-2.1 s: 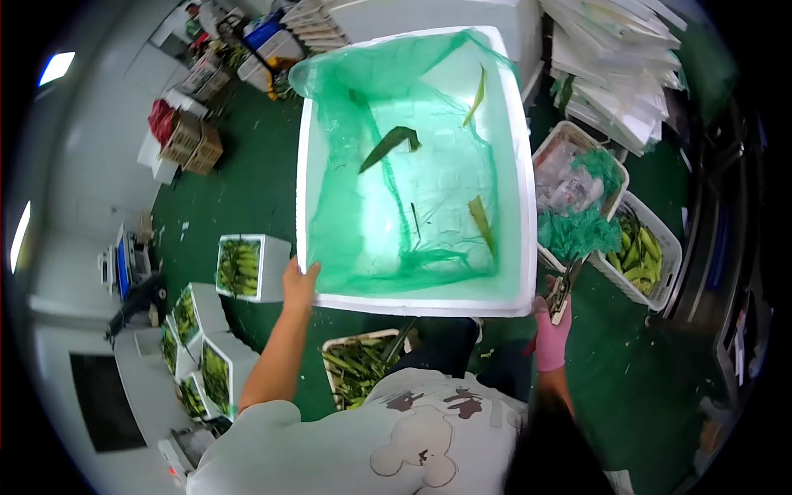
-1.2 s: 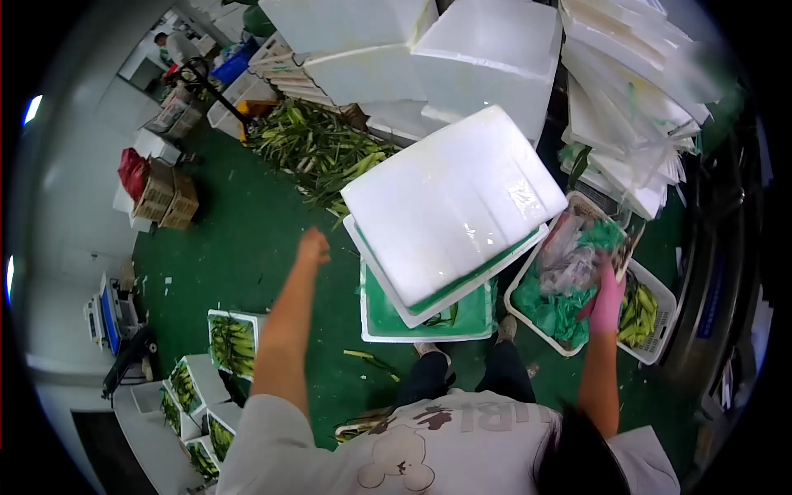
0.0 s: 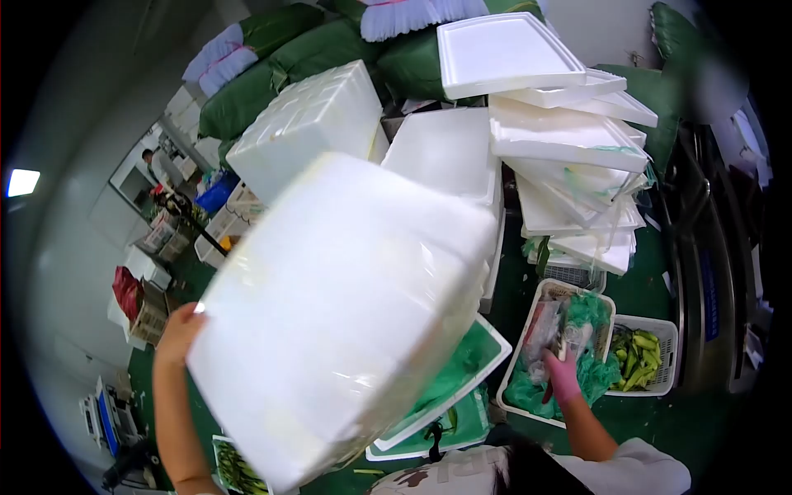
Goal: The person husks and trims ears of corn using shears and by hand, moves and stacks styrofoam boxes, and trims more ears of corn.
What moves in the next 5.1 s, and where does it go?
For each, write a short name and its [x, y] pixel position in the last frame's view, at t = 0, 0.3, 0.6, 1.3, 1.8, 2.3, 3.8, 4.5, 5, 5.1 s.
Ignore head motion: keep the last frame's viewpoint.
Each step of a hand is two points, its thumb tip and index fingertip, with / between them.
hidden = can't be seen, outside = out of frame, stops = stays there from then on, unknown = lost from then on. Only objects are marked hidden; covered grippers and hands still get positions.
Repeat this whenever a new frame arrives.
white styrofoam box: [340, 316] [310, 186] [314, 78] [403, 65] [373, 94] [420, 163] [420, 163] [420, 163] hidden hidden
white styrofoam box: [448, 377] [448, 377] [448, 377] [448, 377] [448, 377] [448, 377] [204, 107] [407, 60] hidden hidden
red-handled shears: [557, 353] [528, 222] [546, 241] [611, 297] [586, 309] [585, 342] [544, 439] [589, 380] [574, 382] [568, 394]
left hand: [205, 314]/[207, 310] [116, 239]/[143, 238] [150, 128]/[174, 132] outside/[364, 5] [323, 30]/[334, 45] [352, 222]/[347, 225] [140, 210]/[152, 187] [361, 116]/[353, 106] [396, 363]/[394, 368] [407, 419]/[401, 420]
right hand: [547, 351]/[549, 345] [517, 238]/[519, 227] [536, 256]/[537, 250] [599, 305]/[597, 301] [575, 320]/[576, 316] [575, 347]/[574, 344] [528, 442]/[534, 437] [577, 388]/[578, 383] [572, 376]/[572, 378] [565, 387]/[566, 386]

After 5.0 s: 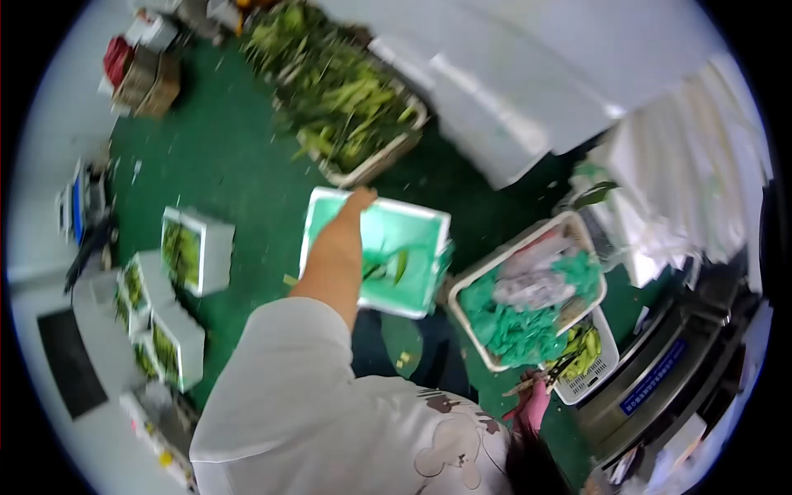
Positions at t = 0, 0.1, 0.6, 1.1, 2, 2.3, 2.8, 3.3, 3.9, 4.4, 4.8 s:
white styrofoam box: [375, 252] [375, 252] [374, 247] [304, 268] [434, 352] [422, 335] [417, 346] [441, 329] [437, 331] [444, 333] [396, 317]
green plastic liner: [390, 256] [390, 256] [380, 248] [320, 246] [464, 322] [460, 309] [448, 305] [450, 286] [454, 309] [449, 299] [428, 296]
red-handled shears: [532, 381] [517, 379] hidden hidden [341, 298] [347, 292] [379, 272] [496, 280] [491, 333] [391, 311] [426, 282]
left hand: [373, 195]/[368, 198] [355, 260]/[349, 256] [319, 286]/[321, 281] [285, 315]/[280, 304] [345, 444]/[342, 443] [351, 441]/[351, 439] [366, 437]/[358, 433] [389, 418]/[387, 413] [375, 411]/[374, 406] [331, 427]/[340, 422] [269, 413]/[284, 407]
right hand: [537, 377]/[533, 373] [520, 372]/[522, 367] [442, 366]/[455, 357] [398, 361]/[415, 348] [319, 319]/[320, 299] [321, 310]/[325, 290] [347, 292]/[357, 271] [475, 296]/[484, 275] [475, 349]/[478, 332] [412, 313]/[411, 297] [421, 293]/[429, 285]

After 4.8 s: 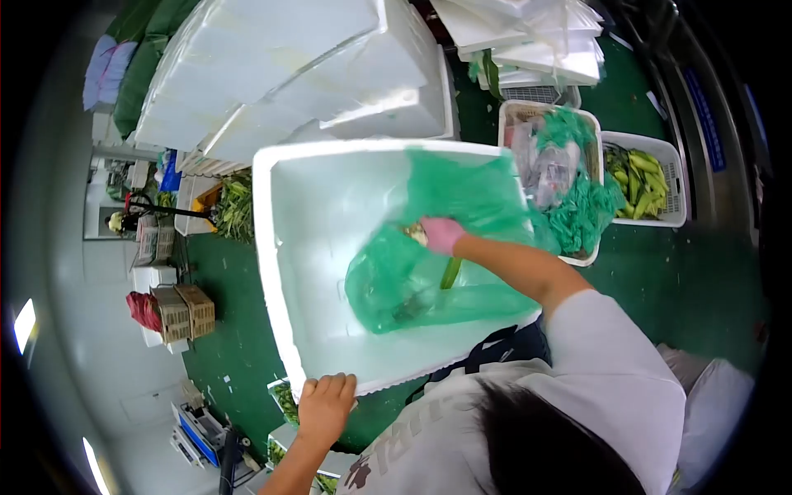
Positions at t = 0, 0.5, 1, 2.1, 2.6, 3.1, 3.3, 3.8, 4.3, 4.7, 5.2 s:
white styrofoam box: [396, 260] [330, 331] [304, 392] hidden [94, 69] [108, 52] hidden hidden hidden hidden hidden
green plastic liner: [445, 247] [499, 212] [580, 125] [553, 175] [513, 106] [540, 127] [570, 134] [583, 159] [591, 214] hidden hidden
red-handled shears: [416, 231] [600, 116] [609, 136] hidden hidden [597, 122] [541, 257] [431, 404] [388, 400] [444, 482] outside
left hand: [350, 399]/[351, 380] [315, 408]/[307, 401] [324, 449]/[308, 449] unknown
right hand: [418, 241]/[422, 232] [606, 120]/[612, 113] [623, 157]/[616, 145] [589, 185]/[587, 190] [516, 145]/[544, 142] [578, 138]/[584, 151] [572, 159]/[559, 170] [430, 409]/[423, 404] [394, 401]/[393, 397] [448, 483]/[450, 476] outside

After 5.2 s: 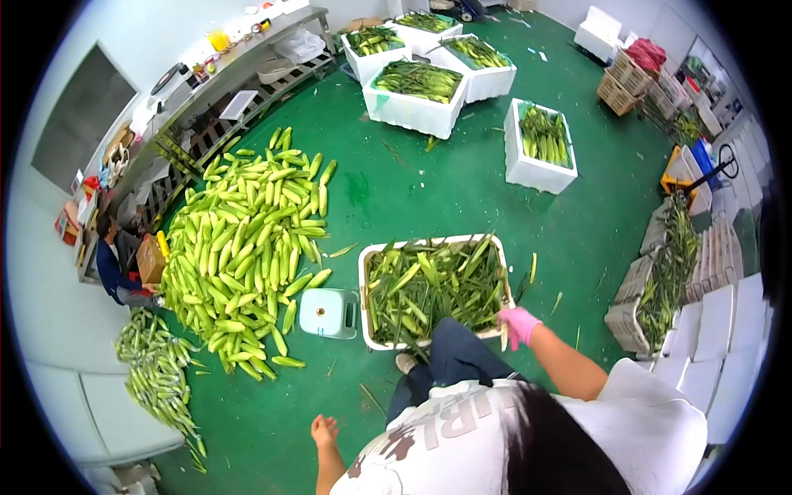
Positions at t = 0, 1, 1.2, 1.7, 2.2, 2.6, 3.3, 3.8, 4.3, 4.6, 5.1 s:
red-handled shears: [509, 312] [621, 226] [612, 213] [591, 187] [575, 169] [534, 175] [506, 169] [422, 196] [406, 204] [375, 224] [471, 258]
white basket of corn husks: [434, 291] [437, 264] stops
styrofoam box of corn: [540, 145] [540, 145] [540, 145] [540, 145] [538, 144] [516, 141] [489, 154] [441, 162] [433, 173] stops
left hand: [322, 416]/[323, 415] [496, 289]/[496, 293] [537, 184]/[532, 184] [541, 149]/[539, 140] [531, 163]/[532, 163] [492, 141]/[492, 141] [465, 145]/[468, 143] [391, 156]/[396, 157] [376, 164]/[385, 161] [367, 206]/[366, 199] [433, 257]/[446, 247]
right hand: [500, 314]/[499, 327] [618, 238]/[617, 238] [605, 218]/[604, 222] [571, 168]/[568, 174] [573, 174]/[576, 177] [533, 180]/[535, 184] [500, 176]/[499, 181] [419, 195]/[422, 200] [399, 201]/[402, 208] [378, 218]/[386, 230] [463, 260]/[473, 267]

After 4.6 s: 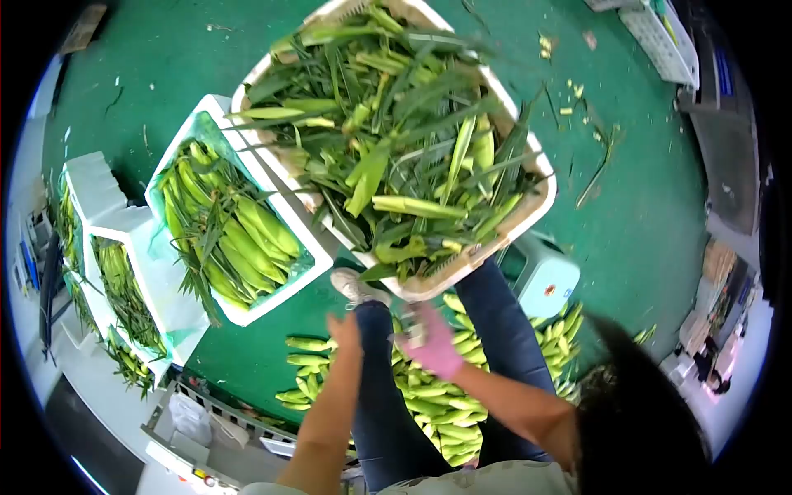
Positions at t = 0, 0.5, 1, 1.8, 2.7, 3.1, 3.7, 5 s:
red-handled shears: [412, 328] [424, 76] [383, 70] [524, 71] [455, 183] [425, 187] stops
white basket of corn husks: [394, 142] [394, 142] [394, 142] [394, 142] [394, 142] [394, 142] [394, 142] [404, 173]
styrofoam box of corn: [235, 217] [235, 217] [235, 217] [235, 217] [241, 240] [235, 227] [251, 244] [284, 275]
small pale green stool: [542, 280] [542, 280] [542, 280] [509, 274] hidden hidden hidden hidden
left hand: [349, 312]/[336, 315] [419, 163]/[387, 142] [406, 146]/[383, 134] [512, 281]/[503, 270] [321, 282]/[299, 278] [307, 281]/[304, 279] [318, 292]/[320, 293] [307, 333]/[299, 347]
right hand: [398, 329]/[414, 299] [423, 93]/[433, 66] [384, 87]/[388, 72] [509, 91]/[489, 48] [453, 199]/[449, 171] [270, 236]/[269, 209] [288, 215]/[289, 206] [502, 274]/[495, 272]

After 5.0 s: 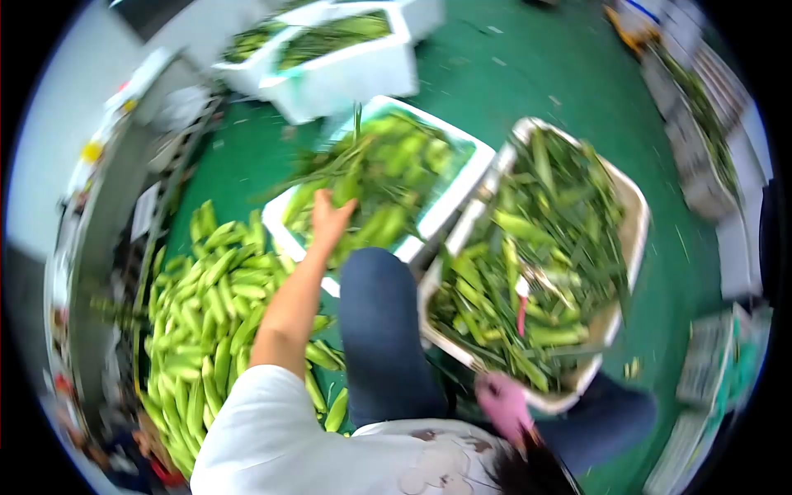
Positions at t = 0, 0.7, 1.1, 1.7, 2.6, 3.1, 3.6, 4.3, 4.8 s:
red-handled shears: [528, 287] [528, 287] [528, 287] [528, 287] [528, 287] [539, 279] hidden hidden [604, 272]
ear of corn in husk: [346, 186] [462, 190] [459, 198] [463, 199] [496, 264] [510, 251] [545, 298] [573, 335] [554, 265]
left hand: [353, 199]/[329, 193] [443, 148]/[463, 160] [435, 159]/[457, 172] [435, 164]/[454, 168] [495, 215]/[511, 233] [504, 203]/[522, 223] [550, 262]/[570, 276] [591, 281]/[594, 289] [571, 253]/[556, 242]
right hand: [487, 387]/[485, 380] [444, 362]/[436, 350] [451, 360]/[443, 348] [462, 368]/[453, 353] [589, 275]/[580, 265] [554, 284]/[557, 282] [582, 264]/[575, 242] [585, 267]/[559, 265] [597, 294]/[600, 273]

